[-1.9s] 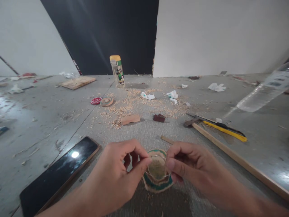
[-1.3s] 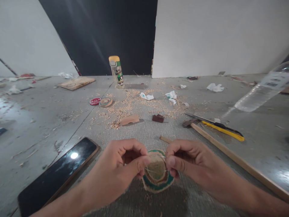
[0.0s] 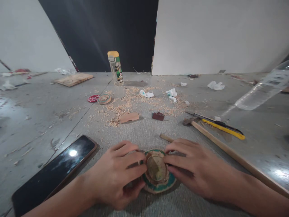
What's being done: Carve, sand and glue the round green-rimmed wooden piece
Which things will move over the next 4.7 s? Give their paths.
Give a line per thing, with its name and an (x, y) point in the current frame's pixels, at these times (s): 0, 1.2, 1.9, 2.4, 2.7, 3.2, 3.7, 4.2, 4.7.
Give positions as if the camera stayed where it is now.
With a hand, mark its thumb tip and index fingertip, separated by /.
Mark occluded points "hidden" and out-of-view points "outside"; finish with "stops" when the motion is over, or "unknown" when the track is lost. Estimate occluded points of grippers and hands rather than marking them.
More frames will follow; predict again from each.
round green-rimmed wooden piece: (158, 171) (155, 161) (154, 162) (155, 162) (155, 163) stops
thin wire ring: (156, 168) (153, 159) (153, 160) (153, 159) (154, 161) stops
left hand: (144, 179)/(149, 174) (144, 169)/(147, 159) (145, 171)/(148, 160) (146, 171)/(148, 160) (145, 169)/(148, 162) (145, 178)/(149, 175) (144, 182)/(149, 175) (140, 183)/(146, 176) (132, 180)/(145, 175)
right hand: (169, 168)/(162, 167) (159, 173)/(154, 153) (170, 165)/(161, 165) (170, 168)/(166, 171) (173, 170)/(165, 170) (170, 174)/(162, 174) (175, 179)/(165, 180) (177, 178)/(166, 179) (178, 181)/(166, 180)

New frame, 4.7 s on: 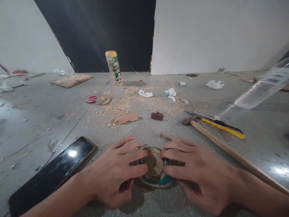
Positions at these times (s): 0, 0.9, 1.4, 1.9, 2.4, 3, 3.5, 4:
left hand: (131, 182)/(144, 177) (126, 185)/(145, 170) (123, 179)/(143, 170) (119, 175)/(142, 172) (118, 186)/(146, 179) (120, 194)/(149, 179) (155, 176)/(159, 175) (142, 161)/(147, 163)
right hand: (178, 182)/(165, 181) (182, 185)/(159, 174) (185, 179)/(162, 174) (187, 176)/(170, 177) (190, 183)/(166, 177) (191, 183)/(167, 178) (167, 173)/(163, 177) (161, 178)/(162, 184)

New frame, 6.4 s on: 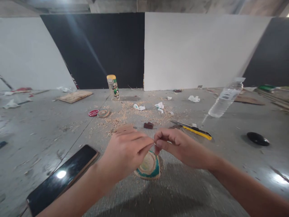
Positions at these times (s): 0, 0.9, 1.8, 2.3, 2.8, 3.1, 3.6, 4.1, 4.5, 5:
thin wire ring: (154, 143) (152, 143) (151, 145) (152, 144) (152, 142) (151, 142) (153, 147) (152, 150) (152, 149) (153, 158)
left hand: (152, 142)/(150, 148) (147, 143)/(150, 144) (146, 144)/(148, 154) (148, 145)/(150, 156) (147, 141)/(149, 143) (147, 144)/(151, 148) (149, 148)/(147, 155) (151, 149)/(147, 157) (150, 149)/(147, 154) (155, 161)/(149, 165)
right hand: (155, 142)/(157, 151) (155, 145)/(157, 148) (156, 145)/(156, 149) (157, 141)/(158, 145) (155, 142)/(158, 146) (156, 143)/(157, 146) (160, 147)/(158, 151) (153, 154)/(157, 158) (155, 149)/(160, 157) (154, 160)/(160, 167)

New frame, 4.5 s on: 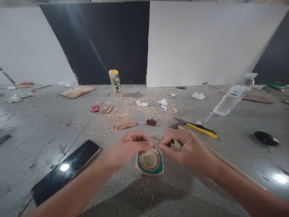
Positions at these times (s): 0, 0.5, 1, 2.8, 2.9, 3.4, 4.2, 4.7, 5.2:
thin wire ring: (156, 146) (158, 155) (157, 154) (154, 158) (153, 158) (151, 158) stops
left hand: (155, 146)/(151, 151) (160, 158)/(154, 162) (159, 157)/(152, 160) (150, 161)/(152, 155) (150, 162)/(152, 156) (147, 163)/(150, 158) (145, 159)/(149, 154) (145, 156)/(151, 156) (144, 153)/(151, 153)
right hand: (159, 146)/(165, 154) (159, 158)/(165, 164) (157, 156)/(159, 160) (159, 159)/(159, 155) unknown

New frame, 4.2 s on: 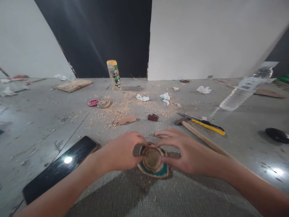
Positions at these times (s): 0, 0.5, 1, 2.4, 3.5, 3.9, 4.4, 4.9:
round green-rimmed wooden piece: (154, 161) (154, 160) (154, 160) (154, 162) (155, 167) stops
thin wire ring: (153, 158) (153, 157) (153, 158) (153, 159) (154, 164) stops
left hand: (146, 158)/(150, 152) (146, 155)/(153, 154) (146, 150)/(152, 150) (148, 162)/(150, 161) (147, 167)/(154, 163) (148, 168)/(152, 164) (148, 172)/(143, 166) (151, 171)/(148, 164)
right hand: (159, 161)/(154, 148) (159, 160)/(153, 154) (157, 148)/(155, 152) (157, 165)/(157, 159) (157, 172)/(159, 166) (158, 177)/(161, 167) (158, 172)/(159, 168) unknown

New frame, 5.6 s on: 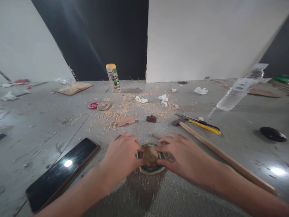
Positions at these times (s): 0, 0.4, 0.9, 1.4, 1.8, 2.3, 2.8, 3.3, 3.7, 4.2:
round green-rimmed wooden piece: (151, 159) (152, 158) (150, 158) (154, 168) stops
thin wire ring: (150, 156) (151, 156) (149, 156) (152, 165) stops
left hand: (149, 160)/(144, 158) (146, 163)/(141, 162) (136, 165)/(144, 158) (134, 180)/(141, 177) (133, 181)/(141, 178) (131, 178)/(142, 177) (136, 182)/(143, 178) (136, 183)/(140, 182) (138, 185)/(142, 182) (154, 190)/(148, 176)
right hand: (157, 161)/(156, 157) (157, 165)/(160, 162) (159, 168)/(150, 151) (156, 157)/(154, 159) (152, 153)/(154, 154) (155, 151)/(156, 154) (160, 157)/(158, 156) (159, 162)/(157, 157) (161, 163)/(156, 158) (166, 185)/(164, 182)

